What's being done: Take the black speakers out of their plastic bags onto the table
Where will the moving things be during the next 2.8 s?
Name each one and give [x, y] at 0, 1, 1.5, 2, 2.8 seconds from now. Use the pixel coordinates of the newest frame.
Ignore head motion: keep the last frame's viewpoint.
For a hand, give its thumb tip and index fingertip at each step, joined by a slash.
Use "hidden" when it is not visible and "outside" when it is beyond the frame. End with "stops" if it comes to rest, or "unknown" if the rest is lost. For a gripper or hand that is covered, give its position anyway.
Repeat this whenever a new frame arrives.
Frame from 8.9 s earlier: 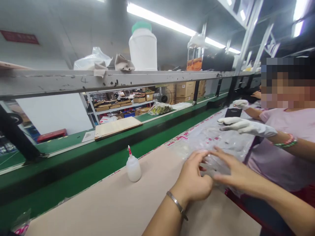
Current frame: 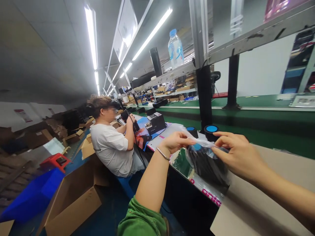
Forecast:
clear plastic bag: [207, 161] [218, 167] [220, 174] [213, 181] [210, 178]
black speaker with blue top: [209, 164] [216, 162] [218, 160] [239, 160] [223, 165]
left hand: [199, 144]/[191, 143] [214, 156]/[216, 145] [222, 183]/[206, 169] [243, 162]/[236, 164] [218, 168]/[223, 157]
right hand: [214, 147]/[218, 150] [248, 181]/[232, 172] unknown

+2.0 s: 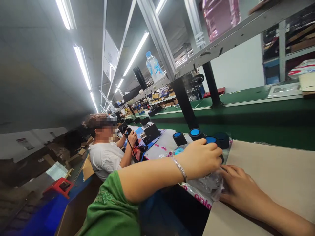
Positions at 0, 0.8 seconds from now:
black speaker with blue top: [213, 161] [205, 167]
left hand: [214, 162]/[212, 164] [199, 170]/[204, 158]

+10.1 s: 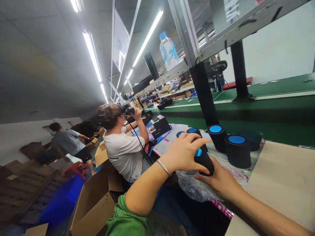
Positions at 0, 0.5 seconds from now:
clear plastic bag: [197, 186] [209, 205]
black speaker with blue top: [203, 159] [217, 182]
left hand: [207, 171]/[208, 143] [216, 180]/[220, 175]
right hand: [195, 173]/[201, 157] [205, 186]/[207, 177]

